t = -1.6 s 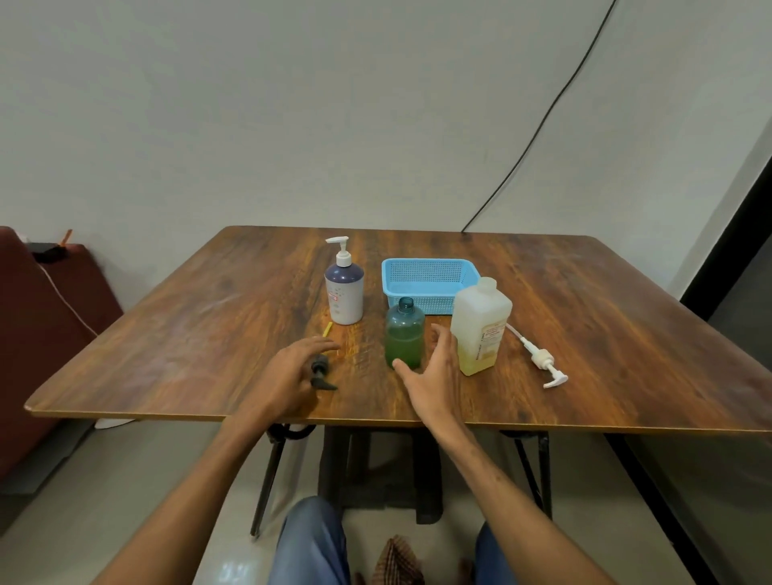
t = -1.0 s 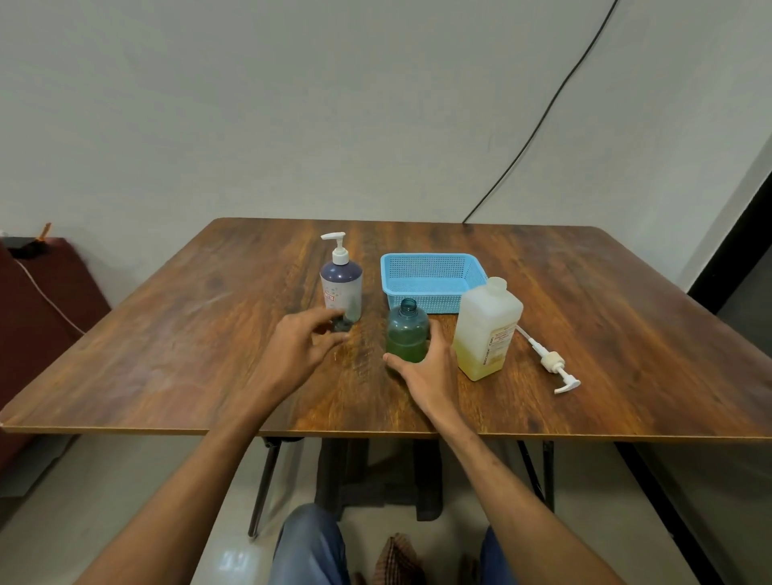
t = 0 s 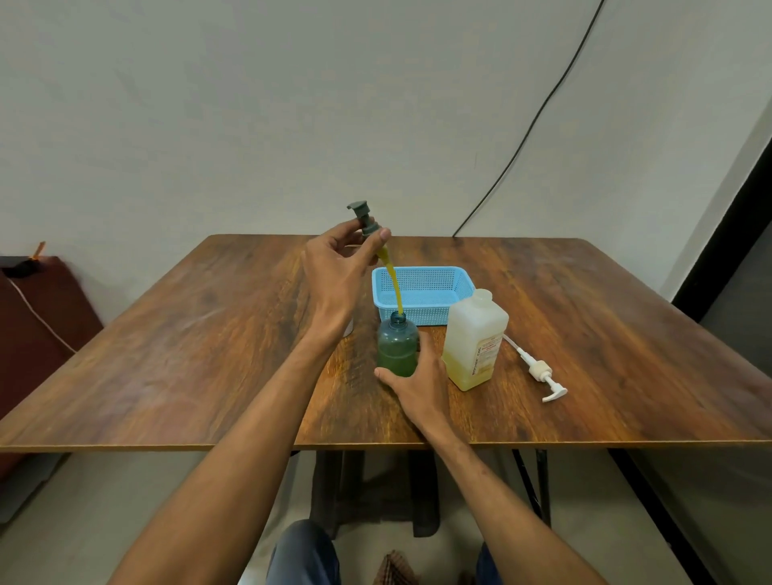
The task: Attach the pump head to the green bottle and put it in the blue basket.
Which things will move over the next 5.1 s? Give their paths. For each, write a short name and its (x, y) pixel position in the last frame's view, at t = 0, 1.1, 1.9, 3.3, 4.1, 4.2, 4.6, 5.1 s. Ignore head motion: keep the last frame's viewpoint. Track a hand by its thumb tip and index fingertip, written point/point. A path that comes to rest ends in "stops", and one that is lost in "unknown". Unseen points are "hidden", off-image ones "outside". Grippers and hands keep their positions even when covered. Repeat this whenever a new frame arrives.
dark green pump head: (372, 229) (399, 306) stops
left hand: (383, 232)/(370, 223) (399, 321)/(403, 302) (401, 316)/(395, 292) (395, 319)/(399, 297) (404, 322)/(396, 302) (397, 324)/(397, 305) (404, 322)/(397, 301) (419, 353)/(394, 314)

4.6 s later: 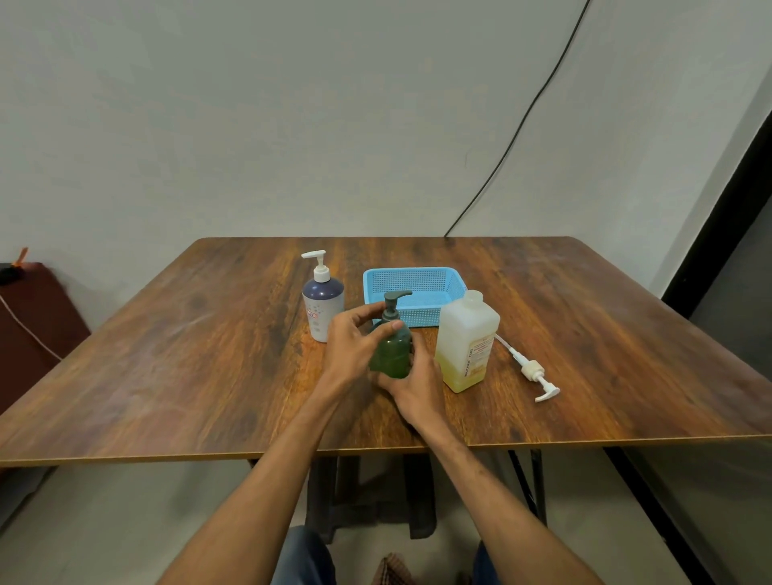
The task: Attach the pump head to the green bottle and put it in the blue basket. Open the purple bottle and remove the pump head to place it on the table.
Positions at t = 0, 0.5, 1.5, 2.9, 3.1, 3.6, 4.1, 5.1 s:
green bottle: (392, 351) (390, 348) (398, 276) (400, 284) stops
dark green pump head: (391, 309) (391, 309) (396, 241) (401, 254) stops
purple bottle: (322, 309) (322, 309) (322, 309) (322, 309) (324, 309) (350, 324) (384, 358) (387, 360)
white pump head with clear tube: (321, 271) (321, 271) (321, 271) (321, 271) (322, 272) (345, 282) (384, 319) (387, 319)
left hand: (396, 324)/(388, 304) (411, 355)/(386, 317) (414, 272)/(390, 255) (326, 308)/(296, 298) (349, 307)/(299, 278) (374, 319)/(343, 284) (412, 363)/(383, 316) (387, 327)/(388, 308)
right hand: (368, 371)/(399, 326) (373, 379)/(399, 337) (384, 390)/(401, 352) (380, 382)/(396, 348) (383, 383)/(397, 349) (385, 382)/(398, 348) (370, 384)/(397, 330) (373, 378)/(400, 330)

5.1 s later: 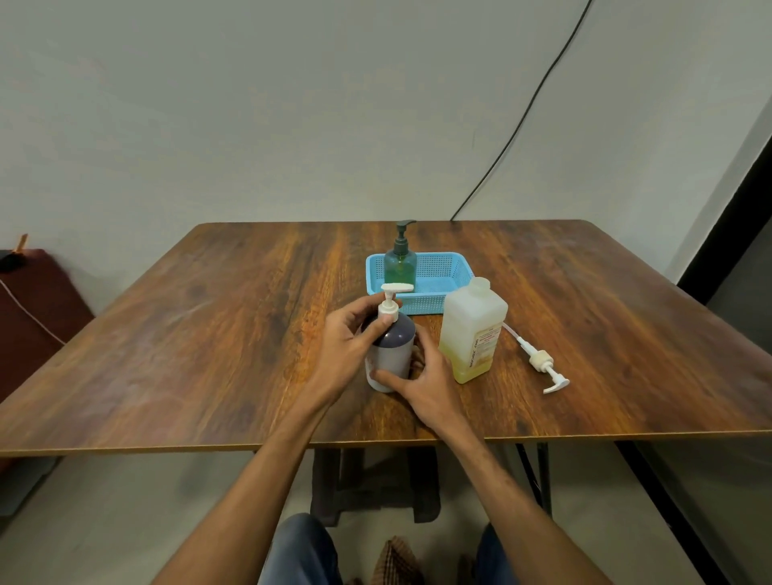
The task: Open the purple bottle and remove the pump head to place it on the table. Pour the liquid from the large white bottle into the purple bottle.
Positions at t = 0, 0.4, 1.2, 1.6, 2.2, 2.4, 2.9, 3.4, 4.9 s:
purple bottle: (390, 350) (392, 351) (393, 351) (392, 350) (392, 349) (393, 348) (392, 348) (392, 348) (410, 331)
white pump head with clear tube: (388, 308) (389, 307) (389, 280) (336, 224) (299, 327) (314, 356) (330, 368) (333, 380) (333, 380)
large white bottle: (472, 330) (472, 330) (472, 330) (472, 330) (472, 330) (472, 330) (472, 330) (475, 329) (488, 289)
left hand: (388, 316)/(389, 296) (386, 315)/(387, 293) (399, 287)/(381, 273) (347, 229)/(326, 218) (312, 325)/(293, 319) (329, 353)/(316, 347) (355, 369)/(334, 351) (421, 362)/(365, 303) (437, 349)/(398, 299)
right hand: (374, 369)/(402, 318) (374, 371)/(403, 320) (378, 369)/(408, 320) (378, 370)/(405, 321) (378, 370)/(406, 322) (377, 371)/(404, 322) (375, 379)/(408, 323) (457, 339)/(517, 317) (494, 323)/(475, 270)

